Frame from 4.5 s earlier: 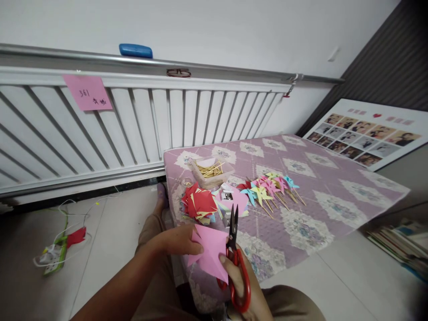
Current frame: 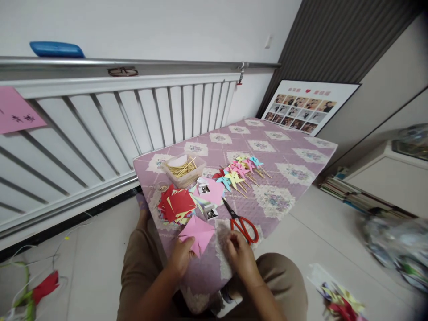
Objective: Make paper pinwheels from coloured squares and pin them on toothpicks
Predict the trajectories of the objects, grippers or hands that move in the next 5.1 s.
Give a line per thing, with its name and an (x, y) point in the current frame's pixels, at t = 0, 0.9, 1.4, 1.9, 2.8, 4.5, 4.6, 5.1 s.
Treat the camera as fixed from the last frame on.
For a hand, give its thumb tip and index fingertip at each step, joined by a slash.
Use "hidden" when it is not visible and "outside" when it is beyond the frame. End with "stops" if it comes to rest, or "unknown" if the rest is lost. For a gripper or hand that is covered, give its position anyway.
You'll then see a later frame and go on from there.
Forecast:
pink paper square: (197, 235) (198, 237) (198, 237) (198, 236) (198, 236) (190, 241) stops
right hand: (228, 239)/(226, 234) (208, 249)/(204, 245) (205, 250)/(202, 248) (203, 243)/(202, 251) (204, 241)/(204, 250) (188, 239)/(189, 234) stops

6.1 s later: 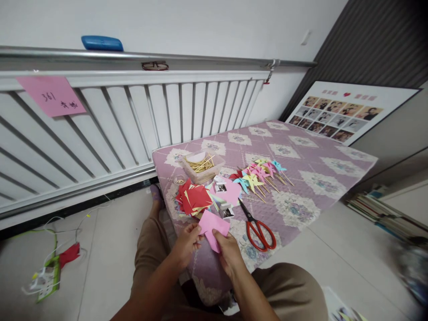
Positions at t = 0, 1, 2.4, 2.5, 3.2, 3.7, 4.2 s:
pink paper square: (213, 229) (209, 225) (204, 218) (205, 218) (209, 222) (210, 223) (212, 225)
left hand: (203, 226)/(203, 228) (210, 225)/(210, 230) (206, 215)/(204, 216) (207, 217)/(205, 216) (210, 223)/(210, 228) (211, 222)/(210, 229) (213, 225)/(215, 234)
right hand: (211, 229)/(211, 226) (209, 226)/(209, 223) (217, 238)/(217, 227) (216, 237)/(215, 226) (215, 229)/(215, 234) (218, 230)/(217, 238) (220, 227)/(222, 239)

